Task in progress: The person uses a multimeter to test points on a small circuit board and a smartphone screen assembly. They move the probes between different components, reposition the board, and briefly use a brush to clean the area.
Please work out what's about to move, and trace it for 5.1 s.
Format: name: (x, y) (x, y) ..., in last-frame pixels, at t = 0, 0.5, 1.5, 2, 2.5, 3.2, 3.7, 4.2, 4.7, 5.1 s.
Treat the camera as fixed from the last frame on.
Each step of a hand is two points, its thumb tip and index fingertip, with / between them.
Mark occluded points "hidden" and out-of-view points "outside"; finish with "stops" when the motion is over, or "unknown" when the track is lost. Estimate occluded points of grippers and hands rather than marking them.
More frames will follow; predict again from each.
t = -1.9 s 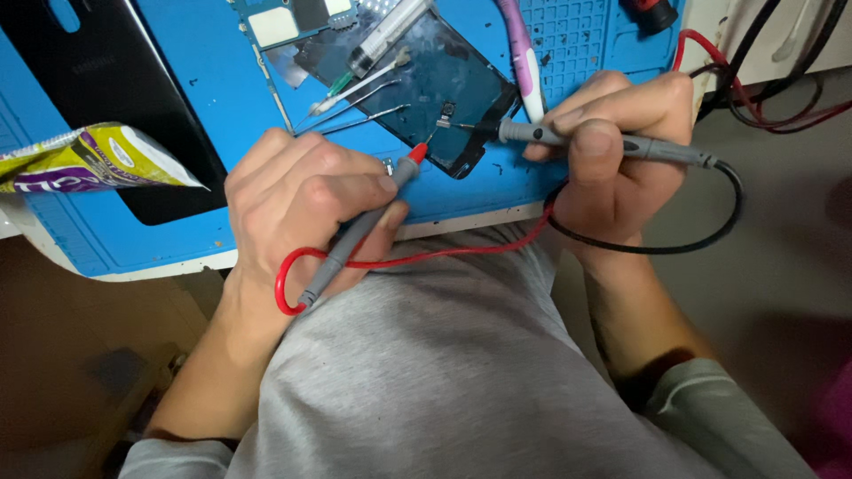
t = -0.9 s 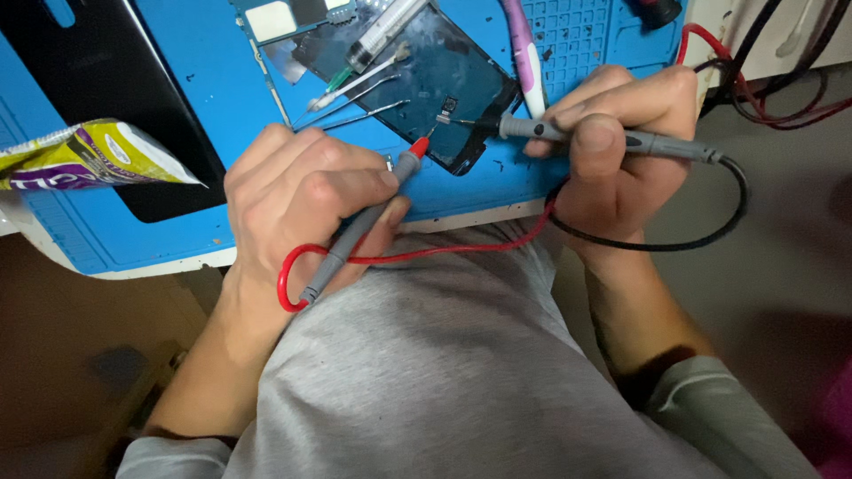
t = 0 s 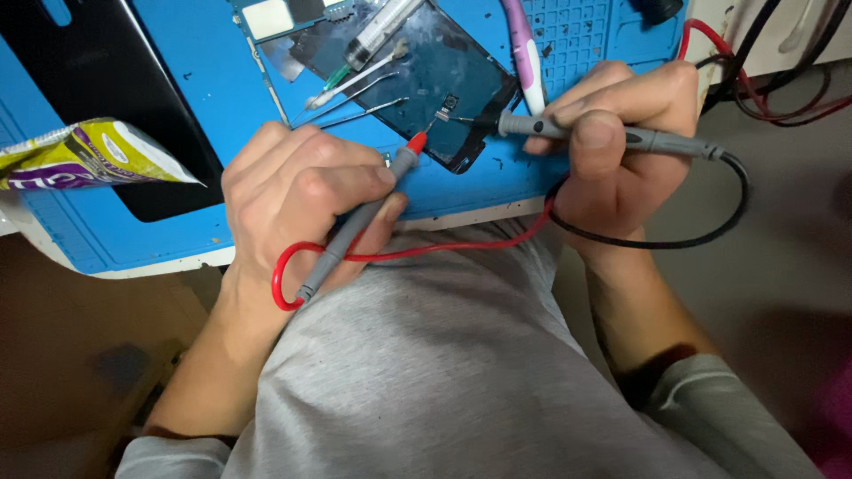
right hand: (599, 117)/(573, 120) (600, 115)/(566, 123) (596, 121)/(573, 116) (609, 115)/(574, 112) (600, 118)/(577, 111) (599, 122)/(576, 110) (609, 118)/(591, 106) (604, 114)/(576, 111) (592, 130)/(571, 105) (588, 127)/(571, 103)

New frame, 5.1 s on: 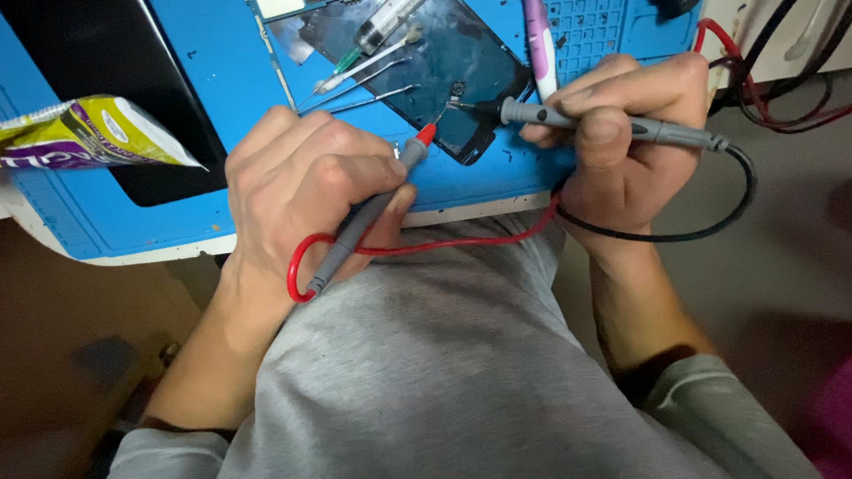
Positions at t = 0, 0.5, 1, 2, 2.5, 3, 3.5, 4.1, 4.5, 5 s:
red-tipped multimeter probe: (370, 210) (369, 211) (353, 217) (388, 233) (375, 220) (355, 215) (354, 211) (359, 205) stops
black-tipped multimeter probe: (600, 124) (598, 124) (636, 110) (422, 187) (383, 173) (362, 172) (365, 171) (369, 164) stops
metal tweezers: (373, 100) (373, 100) (373, 100) (373, 100) (373, 100) (344, 106) (444, 87) (567, 27) (574, 54) (559, 48)
left hand: (406, 180)/(394, 179) (406, 176)/(390, 178) (390, 189)/(376, 173) (401, 219)/(444, 236) (364, 226)/(425, 213) (358, 222)/(409, 209) (357, 224)/(409, 206) (376, 215)/(408, 201) (362, 211)/(411, 198) (373, 211)/(412, 199)
right hand: (605, 121)/(586, 98) (603, 116)/(582, 99) (674, 115)/(638, 79) (434, 215)/(406, 130) (456, 178)/(416, 87) (389, 109)/(405, 77) (435, 108)/(449, 102) outside (641, 26)/(611, 21) (641, 10)/(610, 9)

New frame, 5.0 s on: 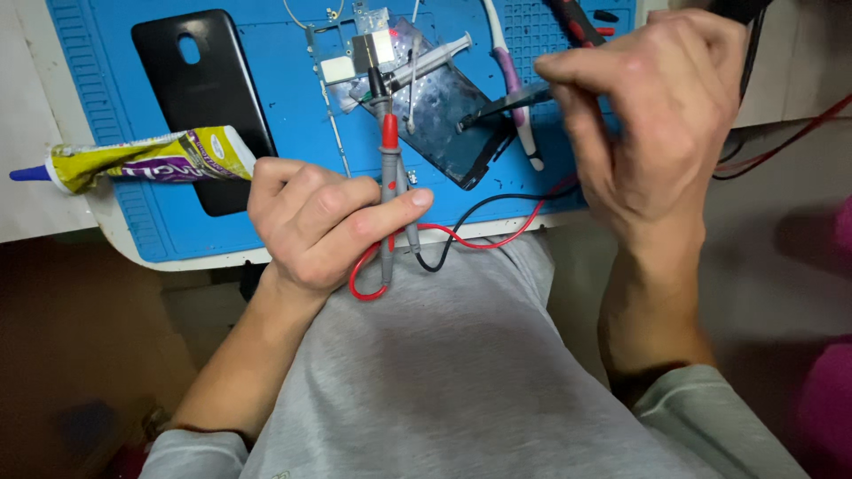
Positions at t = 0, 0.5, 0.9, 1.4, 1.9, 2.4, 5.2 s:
red-tipped multimeter probe: (389, 190) (389, 188) (388, 188) (388, 187) (359, 185) (362, 188) (360, 193)
black-tipped multimeter probe: (398, 162) (400, 160) (399, 160) (399, 159) (368, 154) (370, 172) (346, 155)
metal tweezers: (526, 97) (536, 85) (546, 74) (516, 61) (514, 90) (516, 89) hidden
tiny phone component with connector: (462, 125) (457, 124) (469, 96) (450, 51) (462, 61) (488, 64) hidden
left hand: (397, 196)/(424, 191) (393, 184)/(424, 187) (396, 188)/(423, 187) (397, 188)/(421, 186) (376, 178)/(394, 187) (384, 180)/(396, 186) (371, 197)/(396, 195)
right hand: (567, 64)/(551, 66) (602, 47)/(593, 42) (614, 42)/(601, 46) (568, 66)/(588, 70) (543, 94)/(519, 83) (527, 104)/(543, 120) unknown

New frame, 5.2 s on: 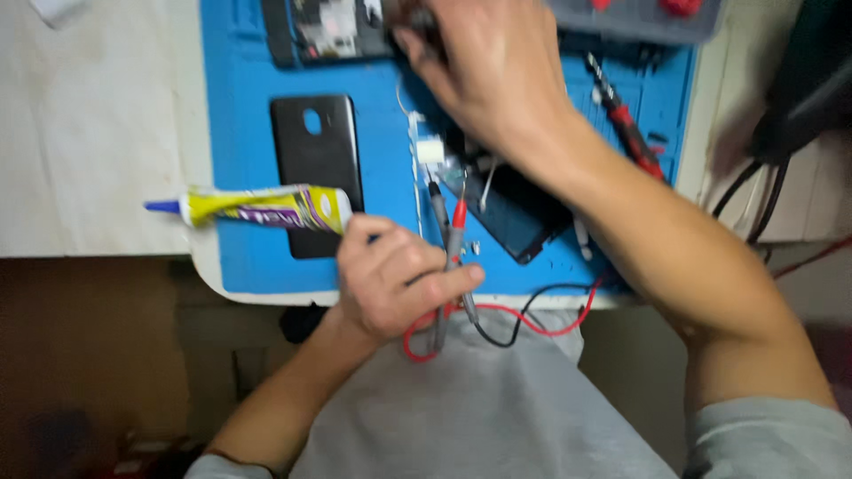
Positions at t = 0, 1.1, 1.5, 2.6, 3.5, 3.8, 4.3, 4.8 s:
red-tipped multimeter probe: (450, 259) (491, 274) (475, 267) (542, 273) (626, 222) (601, 239) (535, 263) (525, 246)
black-tipped multimeter probe: (443, 226) (482, 243) (500, 251) hidden (606, 216) (586, 227) (540, 229) (507, 201)
left hand: (459, 265)/(480, 266) (487, 308)/(506, 271) (468, 313)/(487, 276) (517, 305)/(535, 258) (474, 288)/(480, 286) (469, 288)/(475, 286) (513, 273)/(514, 262) (516, 245)/(514, 238)

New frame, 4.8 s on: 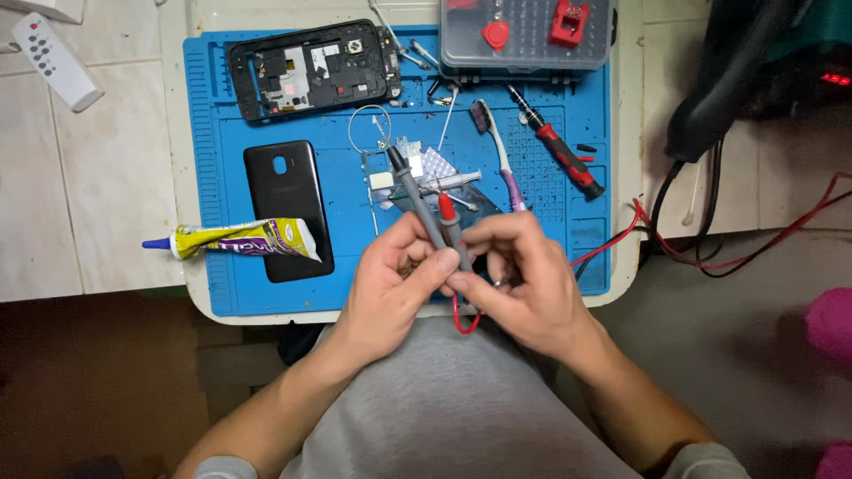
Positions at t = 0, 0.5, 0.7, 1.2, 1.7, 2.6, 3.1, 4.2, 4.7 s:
red-tipped multimeter probe: (457, 250) (459, 245) (487, 232) (484, 221) (502, 230) (515, 167) stops
black-tipped multimeter probe: (421, 209) (439, 191) (432, 186) (446, 188) (502, 190) (505, 154) stops
phone circuit board with long arm: (395, 170) (395, 170) (395, 170) (395, 170) (395, 170) (395, 170) (392, 187) (423, 210) (429, 222)
left hand: (453, 251)/(456, 246) (436, 275)/(441, 224) (446, 270)/(451, 220) (443, 234)/(435, 170) (449, 272)/(436, 260) (414, 278)/(403, 268) (412, 279)/(401, 274) (449, 298)/(442, 299) (402, 262)/(391, 226)
right hand: (457, 280)/(472, 233) (448, 257)/(456, 269) (461, 246)/(457, 256) (465, 230)/(458, 229) (483, 236)/(484, 247) (451, 223)/(459, 192) (450, 207)/(456, 195) (453, 206)/(467, 219) (455, 204)/(473, 231)

